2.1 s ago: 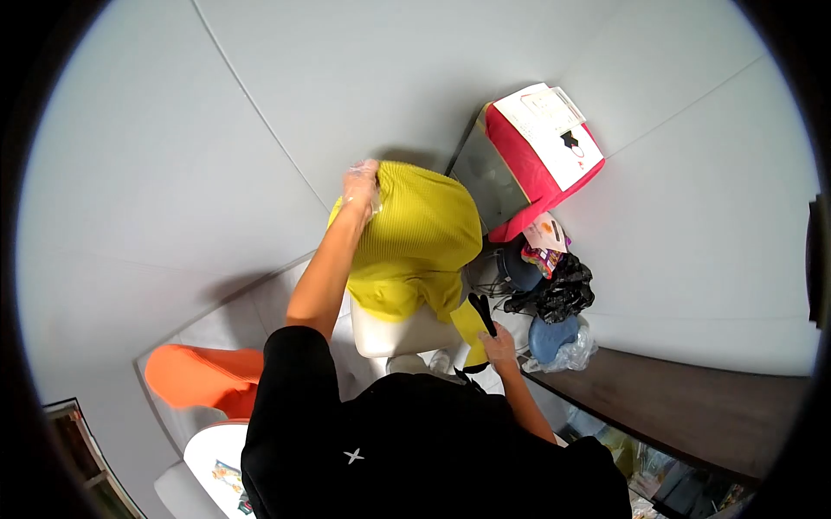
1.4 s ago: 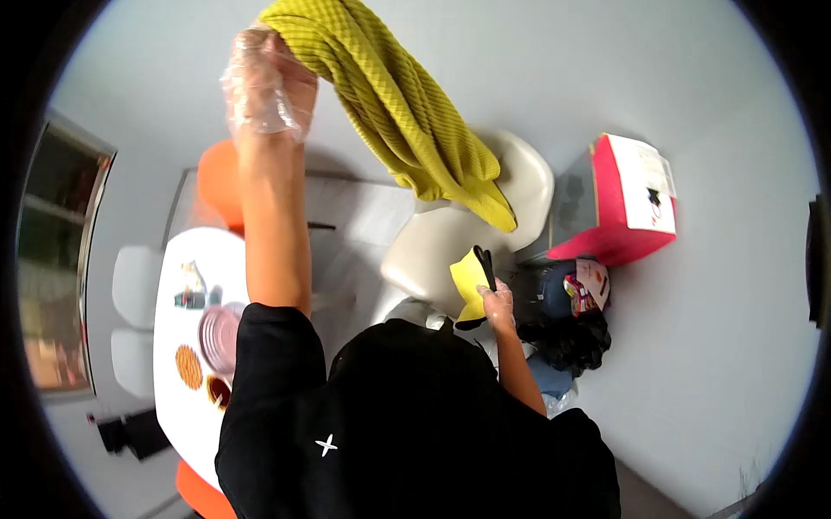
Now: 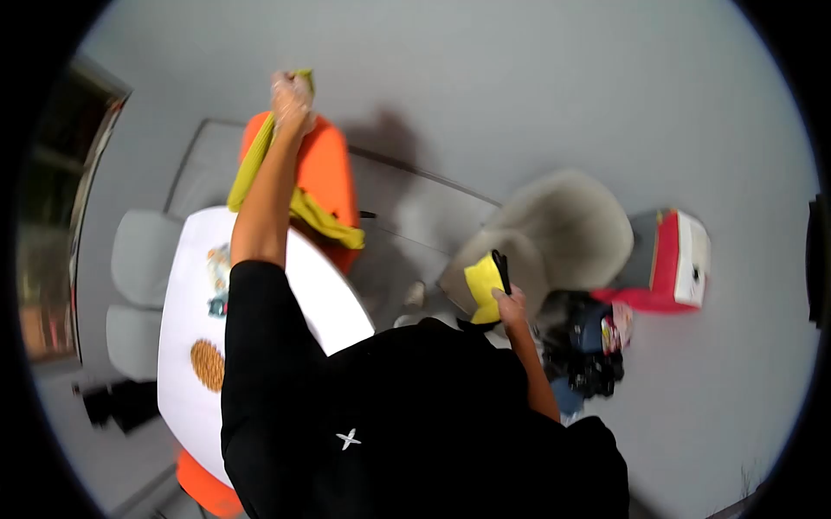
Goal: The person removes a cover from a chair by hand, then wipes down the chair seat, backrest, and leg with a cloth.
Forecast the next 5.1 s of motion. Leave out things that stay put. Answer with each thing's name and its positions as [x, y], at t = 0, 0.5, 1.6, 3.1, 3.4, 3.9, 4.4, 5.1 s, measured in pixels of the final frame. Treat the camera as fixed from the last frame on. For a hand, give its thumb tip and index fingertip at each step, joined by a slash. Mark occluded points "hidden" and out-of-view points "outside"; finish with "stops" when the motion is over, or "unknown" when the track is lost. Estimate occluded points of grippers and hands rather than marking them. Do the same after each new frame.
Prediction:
olive-yellow knitted chair cover: [301, 205] [281, 181] stops
yellow cleaning cloth with black trim: [486, 283] [507, 302] [539, 168] [500, 265] [498, 270] [514, 256] [562, 182] [554, 223]
left hand: [300, 75]/[292, 75] [453, 206]/[449, 192] [480, 278]/[482, 246] [476, 286]/[475, 260] [473, 279]/[459, 246] [480, 285]/[475, 259] [491, 268]/[491, 248] [491, 268]/[491, 250]
right hand: [496, 292]/[497, 287] [516, 309]/[517, 310] [539, 194]/[543, 186] [503, 280]/[505, 271] [505, 285]/[505, 270] [521, 263]/[522, 259] [562, 198]/[569, 185] [557, 232]/[564, 223]

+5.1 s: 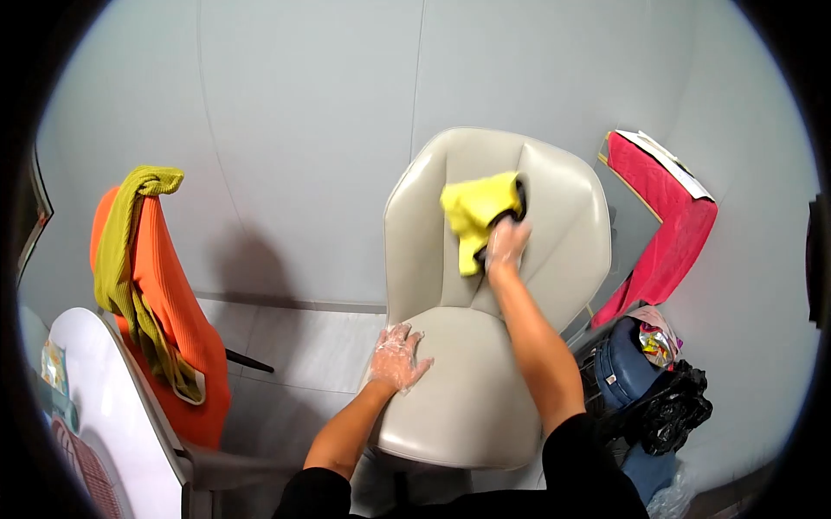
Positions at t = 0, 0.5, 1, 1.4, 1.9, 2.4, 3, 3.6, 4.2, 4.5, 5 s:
yellow cleaning cloth with black trim: [483, 210] [466, 141] [600, 172] [537, 148] [461, 297] [502, 120] [453, 258] [467, 338] [463, 322] [534, 140] [486, 287]
right hand: [496, 220]/[498, 204] [429, 154]/[424, 147] [615, 187]/[616, 179] [522, 166]/[526, 149] [453, 318]/[447, 310] [490, 134]/[503, 120] [440, 274]/[442, 264] [477, 322]/[471, 311] [480, 339]/[466, 314] [545, 170]/[542, 140] [493, 306]/[482, 293]

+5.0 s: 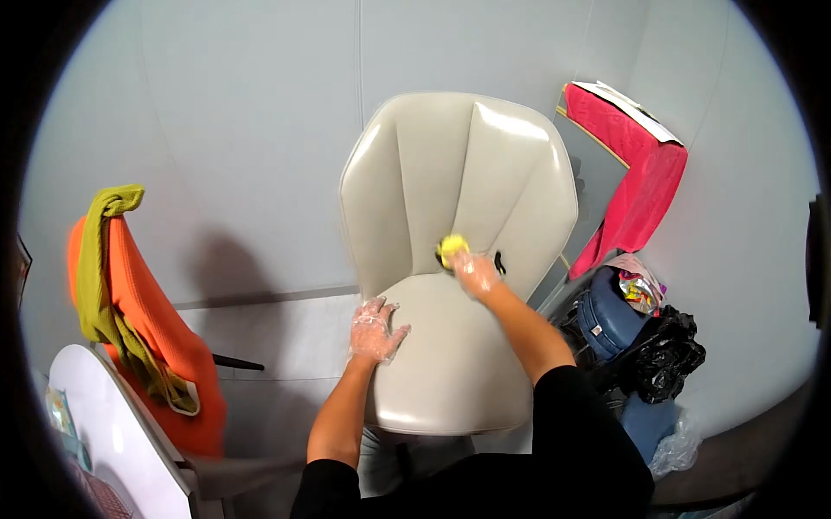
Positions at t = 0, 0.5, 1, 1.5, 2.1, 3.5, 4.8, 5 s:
yellow cleaning cloth with black trim: [454, 250] [527, 121] [486, 288] [543, 185] [482, 279] [469, 292] [483, 319] [387, 336]
left hand: [407, 329]/[393, 306] [407, 328]/[393, 306] [404, 328]/[392, 309] [405, 328]/[393, 308] [382, 362]/[345, 340] [369, 382]/[344, 371] [359, 382]/[347, 376] [358, 382]/[347, 376]
right hand: [465, 268]/[451, 256] [536, 147]/[530, 131] [494, 303]/[491, 297] [547, 206]/[539, 188] [479, 290]/[484, 279] [455, 306]/[462, 296] [484, 333]/[495, 315] [390, 354]/[392, 335]

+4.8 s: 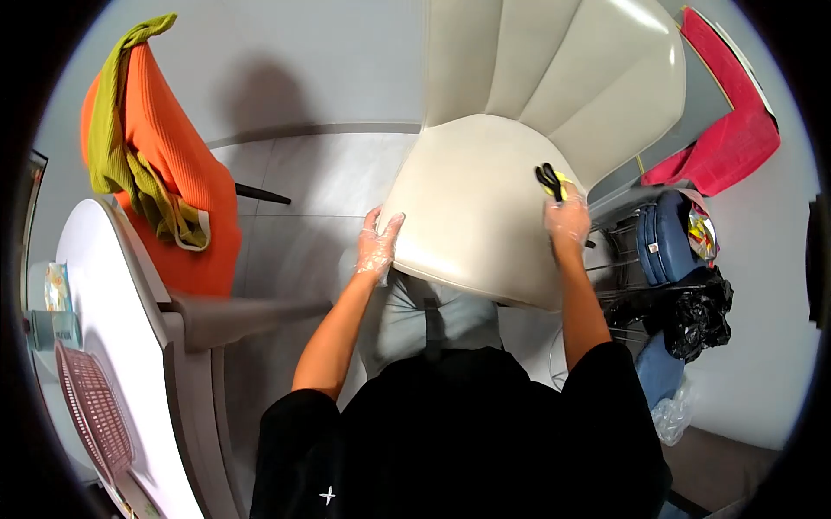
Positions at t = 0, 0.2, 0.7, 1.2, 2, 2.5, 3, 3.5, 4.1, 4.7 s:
yellow cleaning cloth with black trim: [553, 183] [446, 170] [503, 155] [410, 195] [461, 215] [581, 226] [363, 223] [578, 244] [581, 292] [483, 305]
left hand: [402, 216]/[387, 209] [400, 215]/[387, 209] [385, 215]/[385, 216] [332, 233]/[376, 231] [356, 225]/[380, 219] [372, 224]/[390, 225] [369, 240]/[385, 229] [369, 239]/[387, 230] [373, 237]/[393, 231] [374, 243]/[386, 238]
right hand: [551, 198]/[566, 184] [444, 191]/[451, 170] [517, 176]/[512, 158] [416, 218]/[419, 196] [475, 240]/[475, 218] [589, 247]/[591, 224] [383, 231]/[370, 216] [579, 256]/[589, 242] [570, 296]/[583, 296] [488, 297]/[485, 304]

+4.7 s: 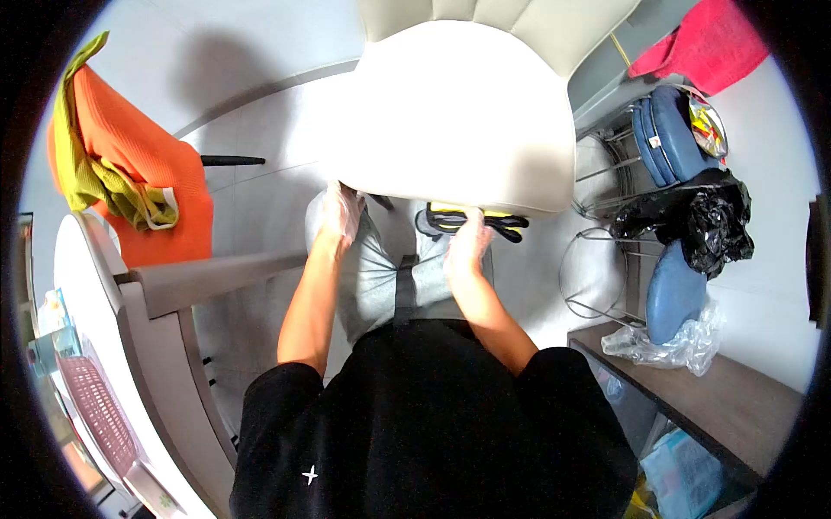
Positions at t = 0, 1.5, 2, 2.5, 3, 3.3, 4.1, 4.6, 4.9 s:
yellow cleaning cloth with black trim: [467, 219] [581, 99] [595, 198] [564, 144] [445, 182] [520, 162] outside [444, 110] outside
beige leather chair: [465, 78] [465, 78] [465, 78] [466, 29] [438, 34] [427, 20] outside outside outside
left hand: [332, 170]/[349, 165] [349, 160]/[331, 148] [416, 184]/[351, 196] [370, 149]/[314, 161] [318, 153]/[286, 156] [318, 154]/[293, 145] [334, 57]/[366, 49] [371, 56]/[356, 27] outside
right hand: [470, 209]/[470, 219] [575, 115]/[582, 102] [601, 198]/[610, 193] [549, 147]/[545, 145] [442, 172]/[444, 163] [518, 152]/[526, 144] outside [436, 126]/[456, 108] outside

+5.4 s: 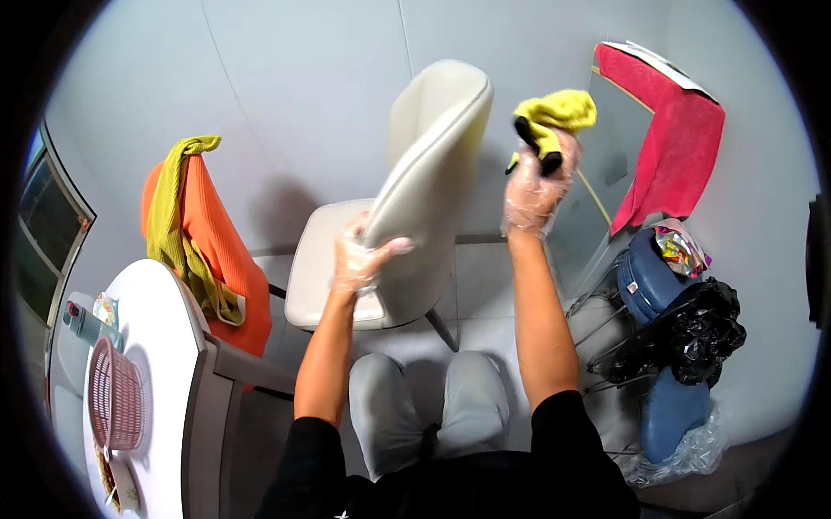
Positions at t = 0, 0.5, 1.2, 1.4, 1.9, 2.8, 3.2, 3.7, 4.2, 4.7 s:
yellow cleaning cloth with black trim: [552, 119] [402, 265] [416, 89] [445, 182] [469, 165] [452, 264] [422, 86] [408, 308] [457, 80] [393, 272]
beige leather chair: [400, 214] [382, 213] [398, 254] [403, 223] [405, 237] [377, 230] [367, 260] [418, 218] [416, 242] [368, 223]
left hand: [410, 238]/[396, 217] [335, 227]/[338, 233] [360, 171]/[358, 171] [358, 169]/[357, 176] [377, 159]/[359, 171] [363, 175]/[330, 178] [309, 171]/[296, 152] [381, 139]/[367, 132] [430, 119]/[391, 138] [287, 156]/[273, 173]
right hand: [525, 145]/[540, 129] [388, 276]/[387, 273] [402, 130]/[425, 100] [421, 196]/[443, 184] [457, 157]/[471, 151] [456, 244]/[456, 245] [401, 96]/[430, 83] [405, 301]/[419, 297] [445, 94]/[456, 87] [397, 251]/[400, 255]

